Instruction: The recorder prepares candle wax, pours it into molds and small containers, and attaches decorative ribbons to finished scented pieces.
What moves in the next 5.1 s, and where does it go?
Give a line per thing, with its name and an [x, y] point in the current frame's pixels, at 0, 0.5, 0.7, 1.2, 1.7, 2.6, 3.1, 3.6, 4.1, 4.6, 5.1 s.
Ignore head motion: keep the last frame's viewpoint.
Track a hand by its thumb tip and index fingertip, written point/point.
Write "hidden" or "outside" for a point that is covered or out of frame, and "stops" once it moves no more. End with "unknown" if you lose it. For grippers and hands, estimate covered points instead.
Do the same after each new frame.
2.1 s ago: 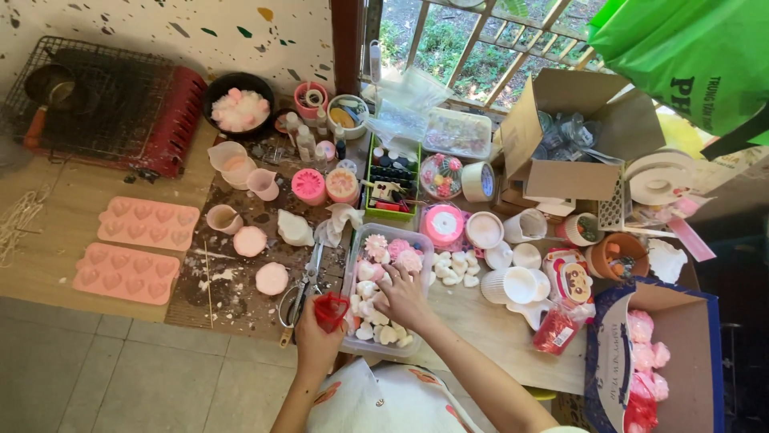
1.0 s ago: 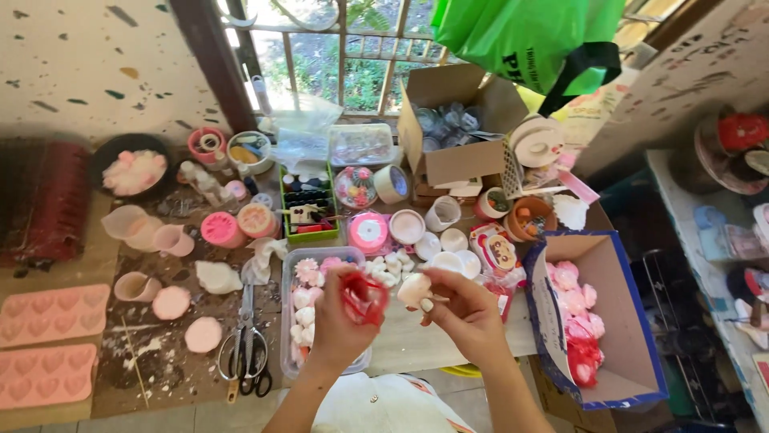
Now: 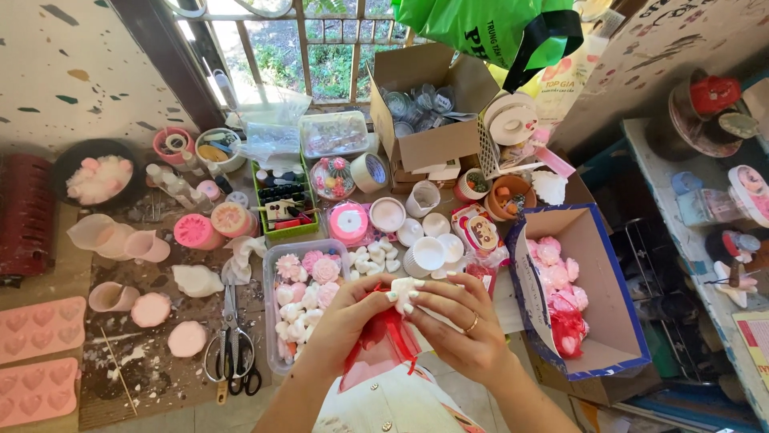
red organza drawstring pouch: [380, 345] [387, 358] [380, 359] [388, 374] [389, 368] [369, 368] [377, 392] [378, 379] [386, 369] [386, 358] [393, 351]
white wax heart: [405, 293] [407, 308] [416, 316] [416, 303] [415, 306] [396, 293] [412, 322] [403, 310] [392, 299] [383, 295] [393, 299]
left hand: [390, 294]/[403, 290] [398, 308]/[414, 308] [392, 313]/[410, 308] [391, 292]/[417, 306] [399, 296]/[417, 313] [387, 292]/[410, 292] [407, 325]/[425, 319] [404, 309]/[419, 319] [392, 293]/[410, 295] [387, 289]/[386, 283] [392, 303]/[391, 285]
right hand: [416, 319]/[410, 309] [423, 328]/[422, 322] [424, 330]/[421, 311] [408, 323]/[416, 291] [427, 300]/[429, 297] [413, 308]/[419, 310] [422, 301]/[424, 302] [414, 307]/[413, 285] [416, 312]/[417, 298] [421, 310]/[423, 299] [418, 302]/[415, 293]

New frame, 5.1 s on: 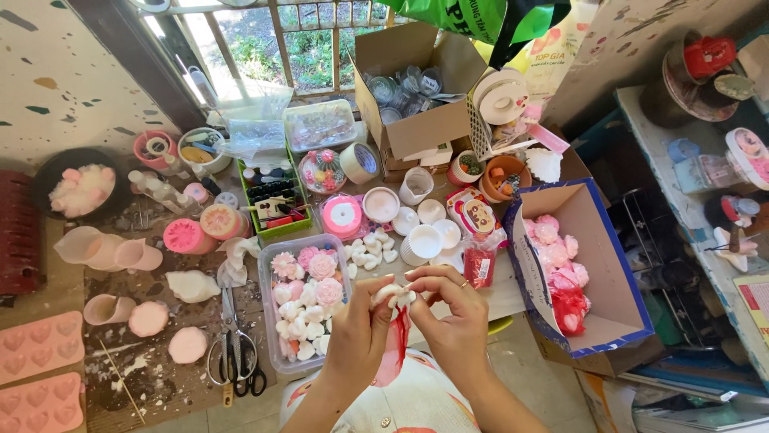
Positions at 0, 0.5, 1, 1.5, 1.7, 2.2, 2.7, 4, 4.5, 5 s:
red organza drawstring pouch: [393, 349] [397, 358] [376, 358] [359, 359] [371, 363] [379, 354] [379, 363] [382, 352] [386, 337] [392, 330]
white wax heart: [389, 296] [383, 293] [375, 287] [390, 286] [402, 280] [397, 291] [402, 309] [387, 284] [414, 310] [401, 300]
left hand: [389, 300]/[386, 282] [386, 290]/[383, 280] [358, 283]/[383, 266] [358, 282]/[388, 275] [390, 298]/[398, 271] [393, 302]/[395, 279] [398, 316]/[392, 298] [382, 289]/[383, 278] [354, 281]/[353, 261] [380, 285]/[364, 255]
right hand: [415, 297]/[412, 288] [402, 301]/[406, 282] [387, 297]/[384, 284] [396, 300]/[396, 281] [409, 291]/[409, 269] [411, 308]/[416, 281] [416, 307]/[421, 302] [401, 302]/[397, 281] [426, 305]/[415, 289] [405, 302]/[398, 290]

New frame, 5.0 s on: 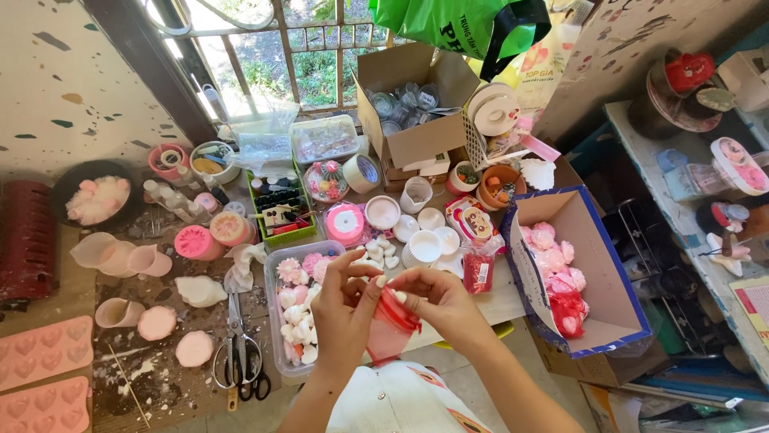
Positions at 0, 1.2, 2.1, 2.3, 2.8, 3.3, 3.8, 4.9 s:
red organza drawstring pouch: [389, 325] [392, 274] [379, 278] [381, 284] [383, 286] [388, 281] [387, 282] [379, 265]
white wax heart: [398, 297] [384, 287] [373, 283] [375, 289] [379, 289] [383, 290] [383, 286] [374, 271]
left hand: [377, 280]/[362, 252] [373, 254]/[370, 244] [335, 249]/[342, 253] [341, 252]/[347, 255] [379, 264]/[376, 258] [374, 264]/[375, 248] [377, 257]/[380, 253] [367, 244]/[370, 240]
right hand: [402, 298]/[395, 288] [423, 258]/[418, 252] [447, 253]/[443, 253] [413, 254]/[417, 253] [389, 267]/[381, 252] [396, 249]/[390, 249] [390, 250]/[388, 245] [380, 249]/[380, 237]

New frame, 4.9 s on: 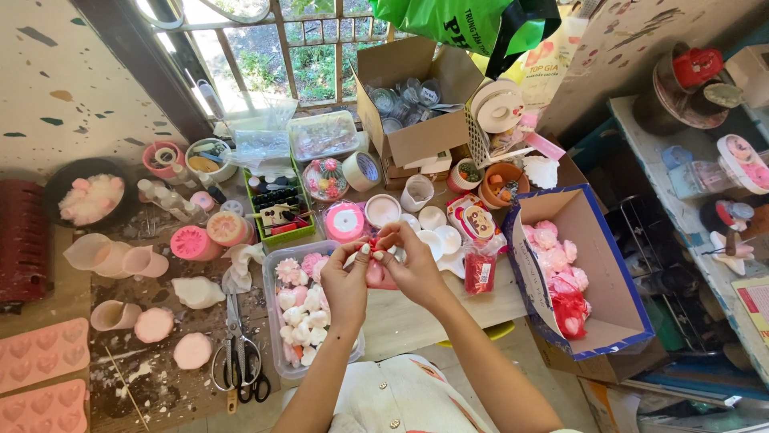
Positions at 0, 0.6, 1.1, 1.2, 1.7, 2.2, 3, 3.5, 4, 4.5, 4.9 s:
red organza drawstring pouch: [379, 269] [371, 269] [368, 274] [365, 273] [367, 279] [489, 296] hidden hidden hidden hidden hidden
white wax heart: [374, 275] [365, 276] [362, 281] [359, 280] [359, 283] hidden hidden hidden hidden hidden hidden
plastic packet of red pouches: [481, 271] [481, 271] [481, 271] [481, 271] [481, 271] [481, 271] [482, 270] [448, 290] [476, 287] [479, 302] [453, 286]
left hand: [366, 248]/[369, 244] [349, 246]/[352, 244] [331, 249]/[336, 250] [328, 250]/[333, 251] [330, 252]/[337, 254] [405, 276]/[404, 270] [216, 321]/[215, 319] [440, 325]/[423, 269] [451, 310]/[453, 285] [456, 326]/[464, 287] [445, 315]/[443, 286]
right hand: [379, 253]/[380, 241] [399, 251]/[400, 244] [411, 255]/[413, 251] [412, 257]/[416, 253] [422, 267]/[426, 265] [494, 296]/[494, 293] [479, 258]/[480, 239] [474, 295]/[472, 290] [488, 283]/[481, 273] [493, 296]/[471, 286] [552, 267]/[557, 267]

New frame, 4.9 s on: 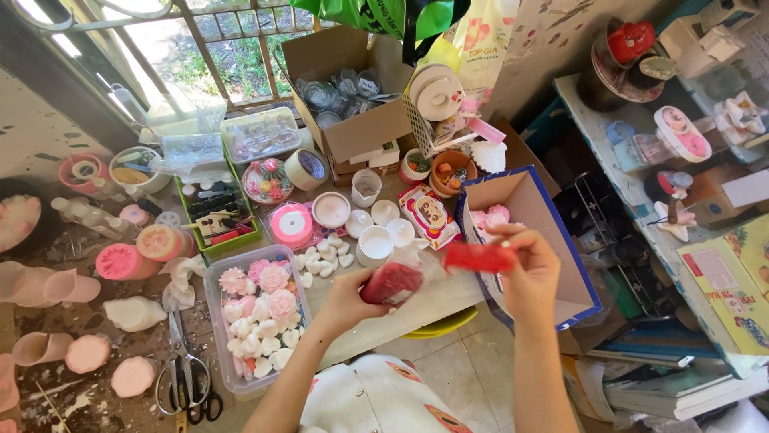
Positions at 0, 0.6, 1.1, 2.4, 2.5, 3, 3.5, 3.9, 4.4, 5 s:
plastic packet of red pouches: [392, 284] [446, 275] [441, 269] stops
red organza drawstring pouch: [478, 259] [354, 293] [374, 278] [283, 349] [280, 349] [209, 300] [168, 318] [166, 312] [230, 282] [259, 267]
left hand: [389, 313]/[387, 283] [366, 299]/[362, 286] [344, 281]/[350, 280] [278, 308]/[283, 313] [278, 307]/[278, 309] [209, 300]/[210, 287] [152, 314]/[170, 303] [152, 311]/[169, 302] [232, 282]/[237, 277] [270, 268]/[277, 252]
right hand: [485, 257]/[489, 256] [446, 270]/[442, 253] [388, 269]/[391, 262] [290, 341]/[299, 322] [283, 344]/[282, 322] [238, 301]/[239, 282] [240, 335]/[231, 332] [238, 325]/[234, 317] [286, 271]/[294, 259] [288, 276]/[294, 261]

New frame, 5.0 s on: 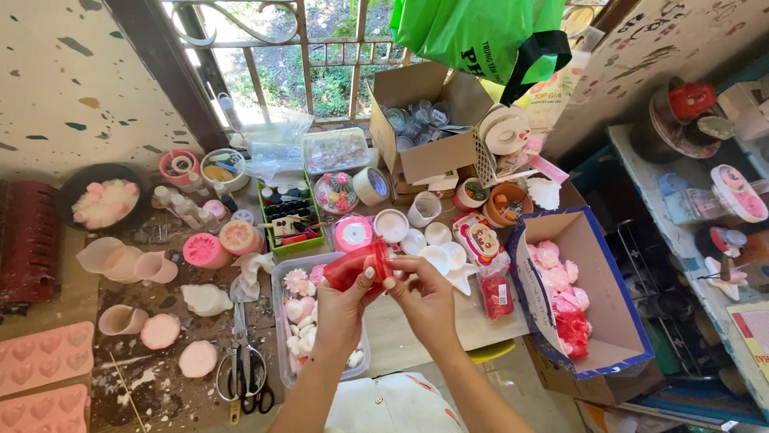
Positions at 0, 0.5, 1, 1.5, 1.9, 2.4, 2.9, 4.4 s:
red organza drawstring pouch: [359, 268] [394, 292] [397, 274] [388, 269] [388, 285] [405, 270] [401, 271] [408, 290]
white wax heart: [387, 269] [397, 281] [405, 291] [392, 283] [396, 282] [402, 281] hidden hidden
left hand: [370, 270]/[373, 256] [388, 263]/[391, 260] [371, 244]/[381, 249] [343, 245]/[352, 249] [363, 255]/[372, 259] [393, 256]/[396, 245] [395, 262]/[368, 228] [404, 264]/[401, 262]
right hand: [386, 279]/[390, 266] [408, 279]/[405, 269] [425, 257]/[421, 258] [437, 252]/[434, 261] [398, 275]/[402, 286] [445, 232]/[438, 233] [403, 265]/[399, 252] [415, 271]/[410, 263]

